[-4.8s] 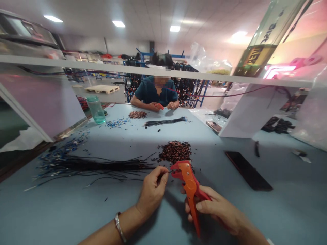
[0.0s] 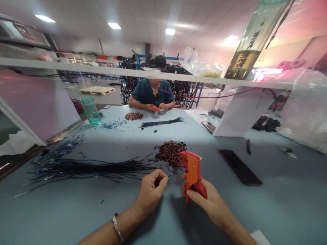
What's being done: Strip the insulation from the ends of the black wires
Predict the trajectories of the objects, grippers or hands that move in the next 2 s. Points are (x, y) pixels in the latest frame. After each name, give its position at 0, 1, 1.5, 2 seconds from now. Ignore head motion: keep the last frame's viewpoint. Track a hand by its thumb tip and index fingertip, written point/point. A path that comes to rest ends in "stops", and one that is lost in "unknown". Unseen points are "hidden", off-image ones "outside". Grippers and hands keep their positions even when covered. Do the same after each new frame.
orange and red wire stripper: (193, 174) (174, 187) (174, 183) (174, 179)
left hand: (167, 177)/(165, 184) (179, 185)/(176, 187) (176, 184)/(172, 190) (177, 177)/(171, 187)
right hand: (187, 189)/(183, 184) (185, 194)/(177, 178) (184, 191)/(179, 186) (184, 188)/(181, 187)

